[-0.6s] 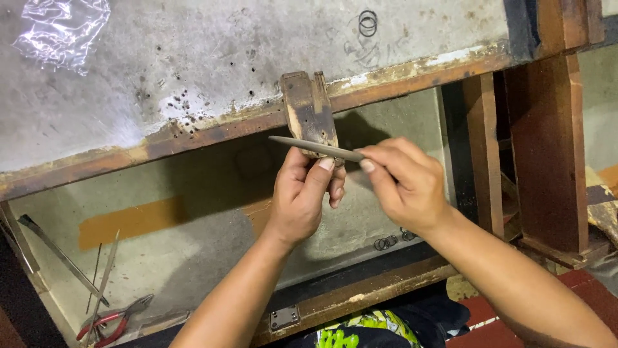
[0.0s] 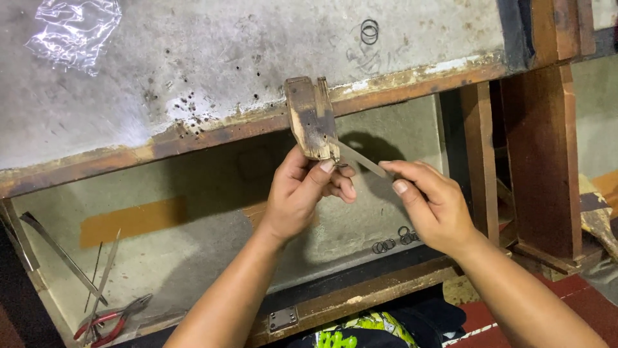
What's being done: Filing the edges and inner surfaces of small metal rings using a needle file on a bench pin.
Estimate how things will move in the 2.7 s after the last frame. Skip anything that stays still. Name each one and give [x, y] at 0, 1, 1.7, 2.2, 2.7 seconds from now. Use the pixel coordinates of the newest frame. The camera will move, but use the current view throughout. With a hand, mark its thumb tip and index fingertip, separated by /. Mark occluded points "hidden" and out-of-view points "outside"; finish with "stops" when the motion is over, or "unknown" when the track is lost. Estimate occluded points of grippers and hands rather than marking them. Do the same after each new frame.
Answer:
grey metal hand file: [355, 157] [337, 157] [350, 153] [347, 153] [353, 152]
right hand: [398, 180]/[384, 165] [375, 157]/[368, 153] [390, 149]/[383, 146] [390, 144]/[385, 143] [399, 142]/[393, 136]

